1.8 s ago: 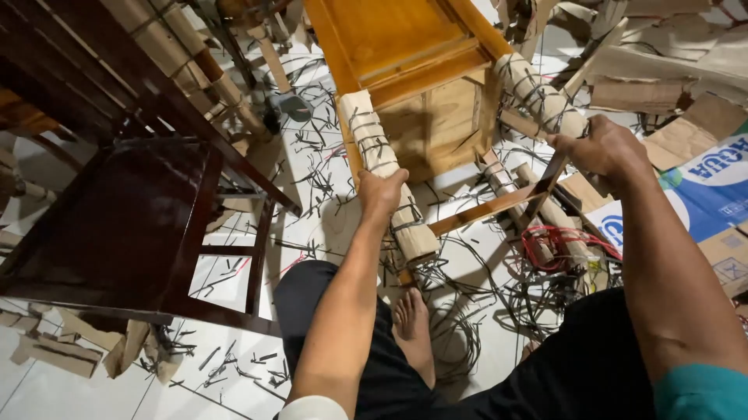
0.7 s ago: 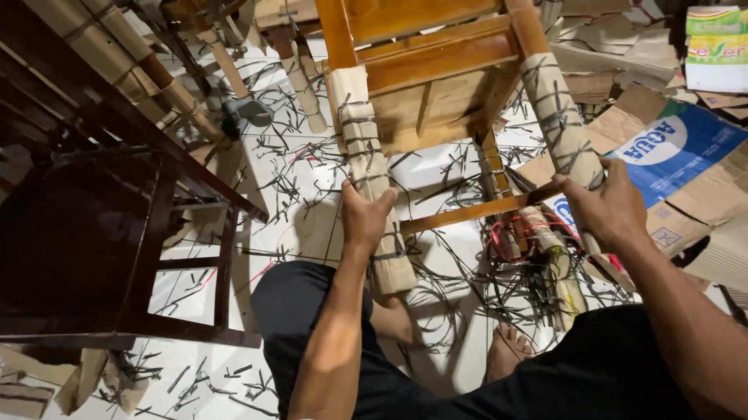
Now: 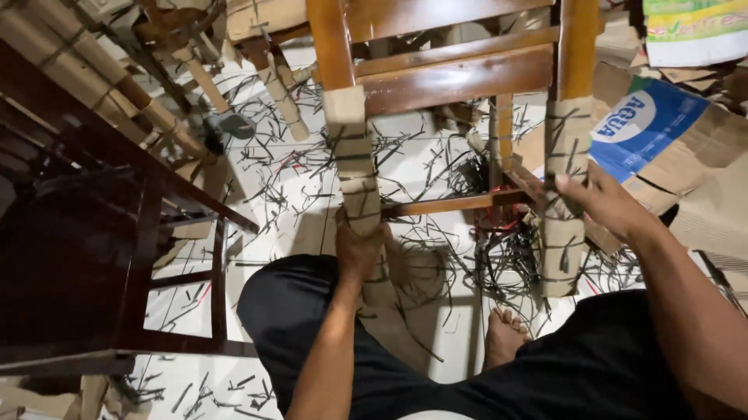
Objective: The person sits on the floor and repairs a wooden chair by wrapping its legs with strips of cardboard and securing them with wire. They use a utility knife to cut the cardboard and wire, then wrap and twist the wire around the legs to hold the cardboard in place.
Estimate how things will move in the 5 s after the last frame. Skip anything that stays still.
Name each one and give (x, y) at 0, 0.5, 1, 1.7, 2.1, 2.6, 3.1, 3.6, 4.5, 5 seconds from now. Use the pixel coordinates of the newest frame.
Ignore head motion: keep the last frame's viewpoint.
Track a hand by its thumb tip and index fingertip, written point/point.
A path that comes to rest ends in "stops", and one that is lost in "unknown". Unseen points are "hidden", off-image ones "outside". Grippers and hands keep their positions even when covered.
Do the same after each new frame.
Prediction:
honey-brown wooden chair with cardboard-wrapped legs: (453, 87) (454, 100) (446, 96) (422, 94) (420, 84) (396, 83) (376, 88) (377, 90) (407, 97) (389, 95)
left hand: (383, 226)/(357, 203) (378, 247)/(337, 244) (352, 230)/(326, 227) (341, 213)/(333, 218) (336, 201)/(334, 214) (328, 209)/(328, 226) (317, 210)/(317, 223) (321, 208)/(318, 227) (334, 220)/(294, 188) (315, 252)/(278, 207)
right hand: (559, 178)/(584, 168) (561, 159)/(538, 178) (538, 166)/(517, 168) (526, 121)/(508, 108) (496, 91)/(490, 74) (411, 65)/(417, 55) (368, 65)/(401, 44) (356, 71)/(361, 62) (302, 129)/(324, 87) (509, 189)/(536, 155)

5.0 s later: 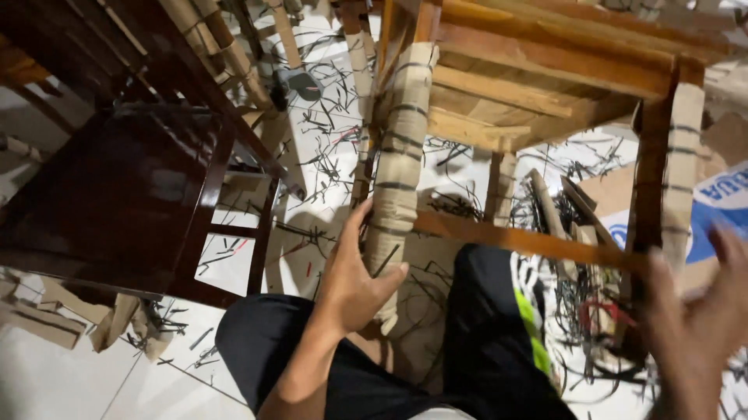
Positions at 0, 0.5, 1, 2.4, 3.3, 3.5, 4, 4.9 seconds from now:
honey-brown wooden chair with cardboard-wrapped legs: (526, 105) (498, 112) (502, 107) (462, 94) (453, 153) stops
tangle of red and black plastic strips: (608, 321) (608, 321) (608, 321) (608, 321) (597, 318) (606, 304) (623, 294) (540, 296)
left hand: (405, 264)/(369, 200) (357, 258)/(326, 224) (372, 253)/(345, 228) (370, 200)/(345, 187) (503, 299)/(503, 281) (528, 298)/(519, 275) (586, 300)/(591, 308) (477, 266)/(479, 248)
right hand: (648, 254)/(699, 224) (627, 321)/(616, 323) (620, 291)/(614, 286) (568, 235)/(575, 214) (620, 414)/(620, 385) (618, 419)/(615, 390) (615, 397)/(608, 374) (644, 271)/(637, 267)

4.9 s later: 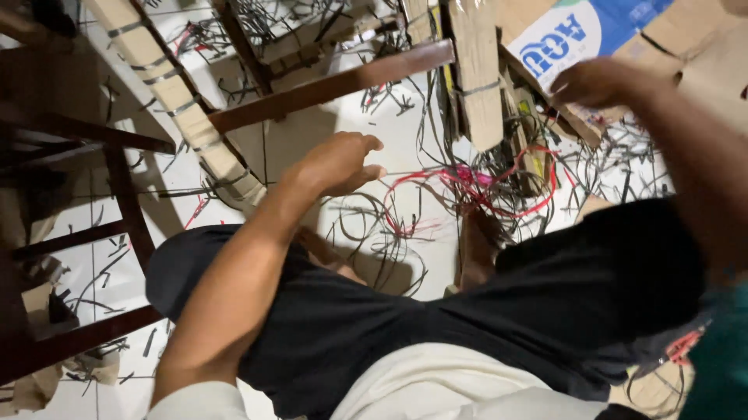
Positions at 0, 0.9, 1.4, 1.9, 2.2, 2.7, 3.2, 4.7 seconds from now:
black plastic tie strip: hidden (386, 139) (380, 142) (337, 107) (302, 150) (369, 45) (395, 92) (583, 37)
left hand: (381, 172)/(379, 147) (370, 163)/(372, 152) (377, 146)/(394, 128) (359, 116)/(357, 126) (304, 85)/(315, 92) (162, 30)/(224, 37) (390, 83)/(418, 37) (355, 69)/(360, 89)
right hand: (557, 100)/(550, 96) (391, 160)/(389, 146) (379, 218)/(375, 219) (393, 212)/(380, 199) (403, 150)/(390, 157) (550, 14)/(546, 51) (411, 127)/(407, 84) (580, 80)/(575, 92)

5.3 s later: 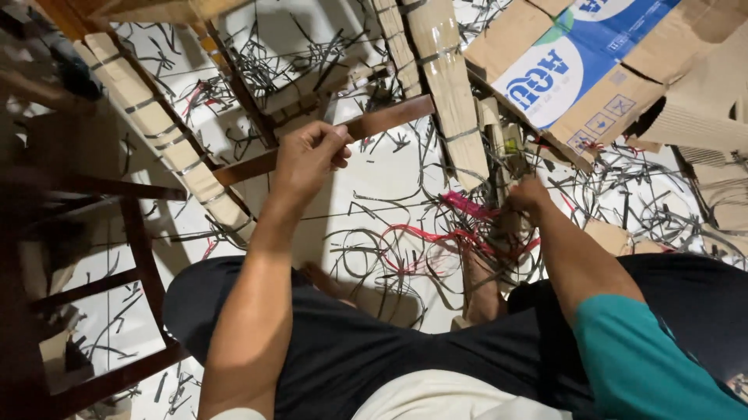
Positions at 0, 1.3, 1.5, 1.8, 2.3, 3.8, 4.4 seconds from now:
torn brown cardboard strip: (503, 149) outside (550, 9) (355, 20) (265, 23) (319, 102) (337, 143)
black plastic tie strip: hidden hidden hidden (654, 68) (476, 39) (461, 56) (413, 99)
tangle of red and black plastic strips: (465, 224) (514, 184) (502, 195) (505, 200) (402, 218) stops
left hand: (345, 129)/(348, 140) (552, 54)/(502, 8) (524, 53)/(500, 63) (318, 29)/(318, 28) (156, 77)/(176, 86) (247, 136)/(242, 128) (295, 160)/(266, 139)
right hand: (506, 202)/(512, 191) (582, 147)/(567, 150) (570, 137)/(553, 145) (661, 61)/(642, 77) (499, 58)/(471, 55) (439, 69)/(438, 91) (408, 116)/(417, 120)

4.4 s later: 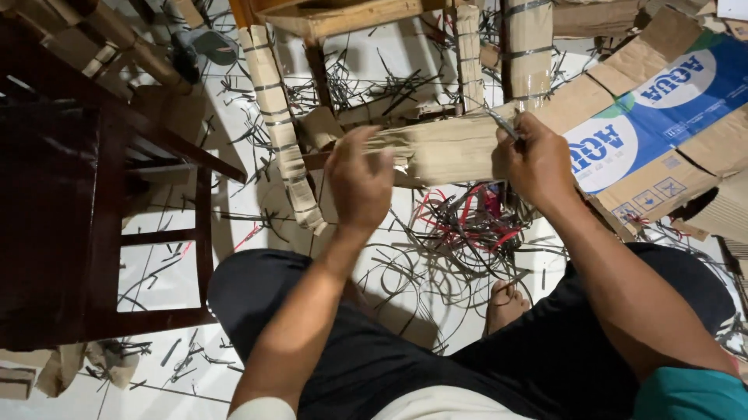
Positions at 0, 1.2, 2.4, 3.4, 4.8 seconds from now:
torn brown cardboard strip: (421, 149) (404, 149) (402, 149) (407, 147) (408, 148)
black plastic tie strip: (503, 124) (451, 156) stops
left hand: (387, 153)/(370, 128) (326, 127)/(308, 125) (325, 125)/(328, 117) (311, 134)/(310, 125) (324, 147)/(318, 142)
right hand: (495, 136)/(501, 143) (493, 192)/(486, 127) (475, 186)/(487, 130) (495, 193)/(493, 134) (495, 195)/(494, 130)

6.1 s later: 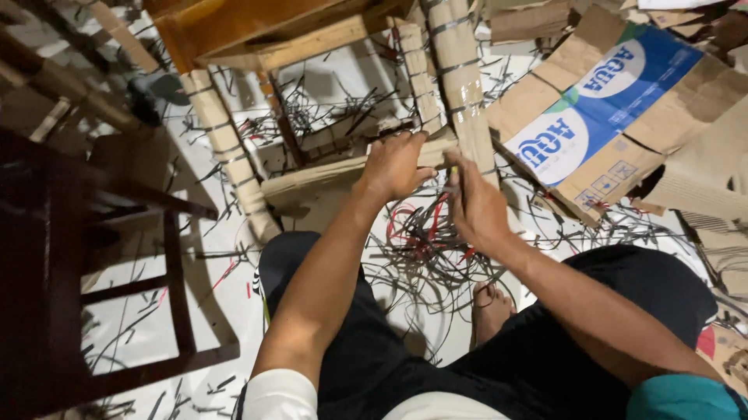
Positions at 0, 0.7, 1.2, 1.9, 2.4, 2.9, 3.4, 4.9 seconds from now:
black plastic tie strip: (456, 184) (434, 213) (457, 184) (445, 145) (447, 140) (436, 123) (431, 125) (443, 132)
left hand: (432, 168)/(425, 136) (435, 160)/(432, 147) (435, 163)/(430, 145) (430, 134)/(413, 106) (424, 131)/(425, 134) (427, 129)/(428, 130) (422, 130)/(425, 130) (359, 189)/(358, 157)
right hand: (450, 188)/(445, 152) (457, 210)/(447, 200) (470, 186)/(453, 197) (428, 159)/(432, 155) (427, 149)/(433, 161) (435, 139)/(429, 166) (426, 137)/(425, 160) (428, 139)/(430, 167)

